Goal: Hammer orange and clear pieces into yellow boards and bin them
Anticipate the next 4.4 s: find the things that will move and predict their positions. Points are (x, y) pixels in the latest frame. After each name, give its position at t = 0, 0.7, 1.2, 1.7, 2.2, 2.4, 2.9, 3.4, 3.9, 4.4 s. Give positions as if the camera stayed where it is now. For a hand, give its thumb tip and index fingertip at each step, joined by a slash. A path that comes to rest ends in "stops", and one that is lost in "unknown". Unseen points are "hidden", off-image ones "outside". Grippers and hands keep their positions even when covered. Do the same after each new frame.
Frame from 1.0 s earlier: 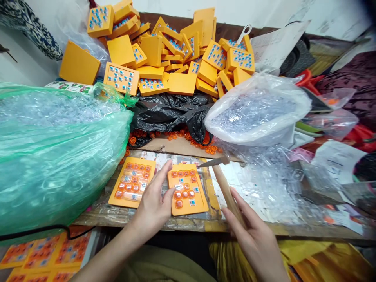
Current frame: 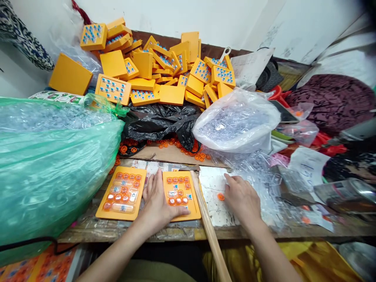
yellow board with orange pieces: (181, 196) (184, 195) (178, 205) (180, 204) (178, 203) (178, 200) (176, 197) (175, 195) (173, 193) (172, 194)
clear plastic cover strip: hidden (195, 184) (178, 194) (181, 198) (178, 196) (176, 191) (172, 186) (171, 185) (170, 187) (173, 191)
clear plastic cover strip: hidden hidden hidden hidden hidden hidden hidden (223, 138) (192, 192) (175, 207)
left hand: (188, 210)/(162, 170) (184, 184)/(175, 172) (171, 194)/(170, 176) (171, 197)/(169, 178) (169, 194)/(168, 178) (163, 185)/(162, 176) (171, 202)/(170, 180) (172, 205)/(164, 177) (177, 204)/(158, 177) (176, 210)/(163, 182)
right hand: (231, 185)/(222, 177) (199, 187)/(197, 179) (179, 197)/(173, 196) (174, 198)/(191, 173) (172, 195)/(187, 173) (201, 142)/(207, 130) (209, 135)/(205, 125) (223, 138)/(221, 135) (195, 195)/(197, 189) (188, 196)/(191, 191)

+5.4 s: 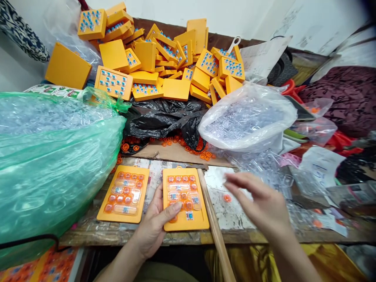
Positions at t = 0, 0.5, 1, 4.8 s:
clear plastic cover strip: (224, 180) (188, 214) (185, 217) hidden
left hand: (181, 200)/(173, 178) (188, 218)/(173, 179) (184, 216)/(167, 179) unknown
right hand: (224, 182)/(221, 176) (207, 219)/(189, 213) (193, 216)/(205, 196) (300, 259)/(290, 237)

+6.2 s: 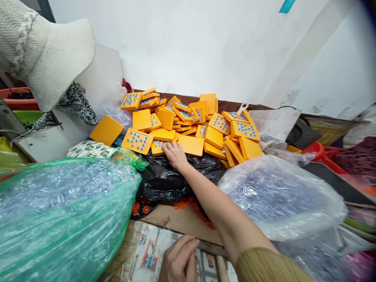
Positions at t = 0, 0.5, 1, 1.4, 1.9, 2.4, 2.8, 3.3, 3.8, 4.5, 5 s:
wooden-handled hammer: (223, 274) (223, 274) outside outside outside outside outside outside outside outside outside
yellow board with blue squares: (163, 146) (190, 241) outside stops
small round orange piece: hidden hidden hidden (157, 258) (168, 267) stops
left hand: (188, 253)/(199, 243) (144, 222)/(151, 214) (148, 212)/(156, 209) (155, 262)/(160, 260) (163, 270)/(171, 242) (165, 267)/(164, 228) (150, 215)/(157, 208) (146, 242)/(152, 242) (178, 270)/(182, 242) (174, 268)/(173, 237) (146, 234)/(137, 213)
right hand: (162, 153)/(161, 146) (200, 237)/(197, 239) outside/(216, 267) outside outside outside outside outside outside outside outside

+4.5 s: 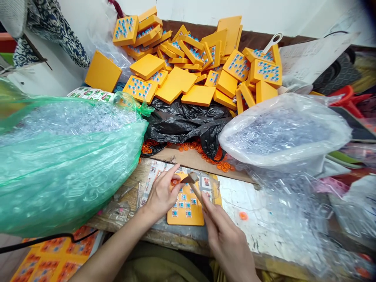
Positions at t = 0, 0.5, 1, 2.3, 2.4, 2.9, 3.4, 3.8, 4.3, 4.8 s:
wooden-handled hammer: (206, 208) (221, 218) (221, 219) (210, 209) (216, 210) (223, 216) (228, 214) (219, 211) (229, 219) (225, 222)
small round orange piece: hidden hidden (157, 178) (186, 184) stops
small round orange piece: hidden hidden hidden hidden hidden (163, 180) (190, 183) (193, 185) stops
left hand: (179, 183)/(179, 165) (155, 166)/(146, 152) (156, 179)/(154, 162) (185, 185)/(187, 167) (183, 185)/(182, 164) (162, 181)/(167, 180) (187, 185)/(192, 173) (191, 187)/(196, 173) (165, 171)/(169, 172) (163, 173)/(170, 167)
right hand: (207, 216)/(201, 194) (212, 219)/(216, 203) (213, 219)/(218, 202) (212, 218)/(206, 195) (214, 217)/(212, 195) (214, 217)/(219, 201) (220, 218)/(223, 199) (220, 219)/(214, 196) (222, 221)/(225, 203) (219, 226)/(222, 208)

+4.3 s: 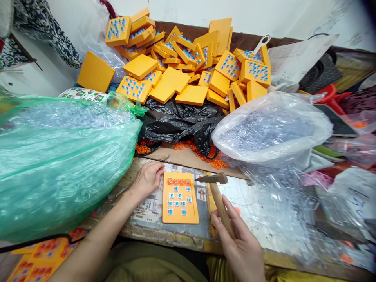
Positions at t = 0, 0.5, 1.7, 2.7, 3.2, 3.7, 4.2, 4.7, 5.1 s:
wooden-handled hammer: (222, 213) (219, 216) (213, 213) (225, 218) (218, 225) (217, 220) (219, 223) (211, 236) (195, 227)
small round orange piece: (163, 168) (159, 173) (187, 188) stops
small round orange piece: hidden hidden hidden (157, 175) (179, 194) stops
small round orange piece: hidden hidden hidden hidden hidden hidden (157, 172) (171, 202) (170, 202)
left hand: (160, 169)/(164, 170) (158, 171)/(165, 166) (186, 187)/(189, 166) (155, 174)/(158, 176) (177, 195)/(185, 177) (155, 157)/(160, 152) (155, 172)/(159, 172) (167, 204)/(176, 190) (164, 204)/(171, 188)
right hand: (215, 215)/(218, 199) (212, 221)/(215, 203) (219, 225)/(216, 203) (215, 218)/(225, 203) (213, 232)/(216, 212) (210, 226)/(214, 207) (211, 229)/(218, 212) (206, 243)/(209, 225) (203, 242)/(194, 221)

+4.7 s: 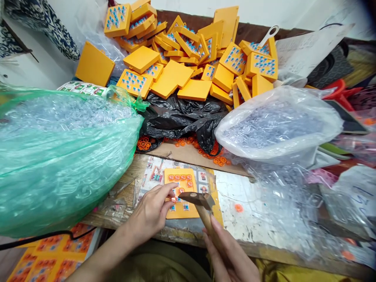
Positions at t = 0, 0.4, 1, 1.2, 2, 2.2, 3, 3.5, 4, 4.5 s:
wooden-handled hammer: (214, 233) (197, 224) (222, 224) (220, 222) (223, 224) (223, 220) (225, 235) (222, 231) (228, 223) (228, 224)
small round orange piece: hidden hidden (160, 157) (159, 171) (179, 199) stops
small round orange piece: hidden hidden hidden hidden hidden (178, 144) (185, 199) stops
left hand: (169, 201)/(178, 187) (166, 201)/(174, 185) (157, 157)/(160, 155) (155, 173)/(159, 174) (177, 181)/(176, 173) (179, 147)/(180, 145) (186, 200)/(193, 183) (187, 190)/(189, 174) (187, 147)/(191, 147) (185, 149)/(189, 149)
right hand: (209, 240)/(213, 222) (205, 239)/(197, 219) (214, 234)/(219, 215) (213, 233)/(218, 213) (214, 230)/(219, 209) (213, 222)/(222, 205) (219, 244)/(218, 223) (216, 237)/(217, 216) (218, 227)/(226, 210) (219, 226)/(225, 209)

